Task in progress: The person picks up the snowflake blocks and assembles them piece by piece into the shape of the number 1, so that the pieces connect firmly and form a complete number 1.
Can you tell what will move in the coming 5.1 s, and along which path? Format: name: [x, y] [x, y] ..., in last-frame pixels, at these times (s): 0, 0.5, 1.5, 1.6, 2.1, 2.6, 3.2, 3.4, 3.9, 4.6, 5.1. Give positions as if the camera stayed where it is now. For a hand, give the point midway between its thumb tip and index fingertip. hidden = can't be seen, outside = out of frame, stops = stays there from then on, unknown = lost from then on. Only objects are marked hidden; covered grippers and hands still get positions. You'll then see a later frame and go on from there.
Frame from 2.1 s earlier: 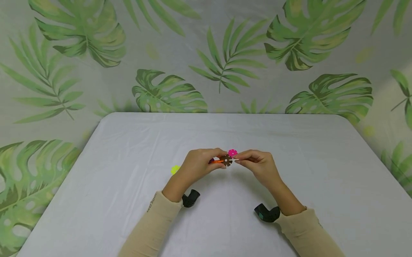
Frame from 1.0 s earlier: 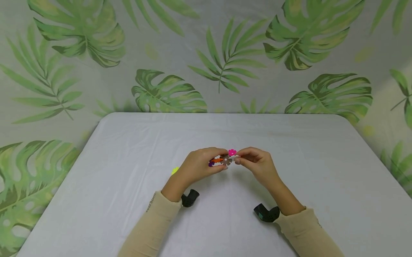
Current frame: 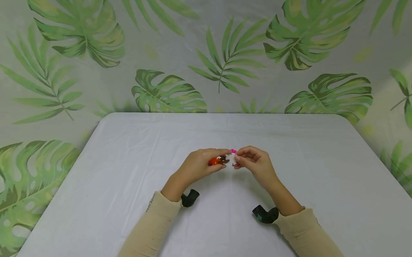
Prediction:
multicolored snowflake block chain: [215, 161] [214, 161] [208, 157] stops
left hand: [230, 160] [230, 160] [224, 155] stops
right hand: [238, 158] [235, 158] [238, 149] [237, 150] [236, 151] [236, 152] [235, 151] [235, 152] [236, 151] [239, 147] [237, 151]

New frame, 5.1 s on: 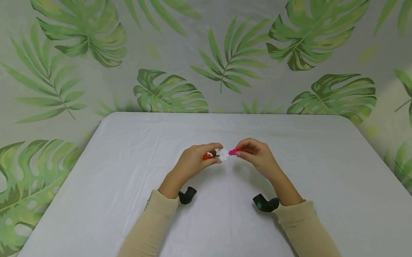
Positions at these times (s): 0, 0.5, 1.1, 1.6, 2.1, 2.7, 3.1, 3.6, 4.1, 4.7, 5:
multicolored snowflake block chain: [207, 156] [208, 157] [208, 157] [209, 158] [209, 158] [210, 158] [210, 160] [217, 171] [218, 174] [229, 178] [231, 176]
pink snowflake block: [234, 151] [233, 152] [234, 153] [233, 155] [232, 155] [231, 156] [234, 154] [240, 148] [240, 148] [240, 144] [237, 143]
left hand: [224, 155] [225, 155] [225, 156] [225, 157] [225, 157] [226, 158] [227, 158] [229, 156] [231, 155] stops
right hand: [239, 151] [237, 153] [239, 154] [238, 155] [237, 156] [236, 157] [237, 154] [243, 148] [243, 147] [243, 142] [241, 143]

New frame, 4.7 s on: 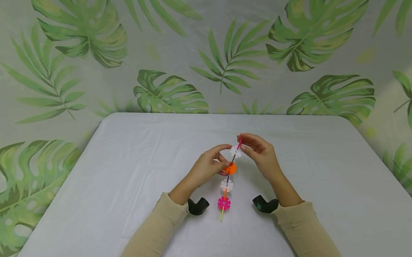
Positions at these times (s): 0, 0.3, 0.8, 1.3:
pink snowflake block: [239, 144] [237, 143] [234, 145] [231, 150]
left hand: [234, 154] [233, 154] [230, 157] [228, 162]
right hand: [243, 142] [240, 143] [238, 150] [236, 155]

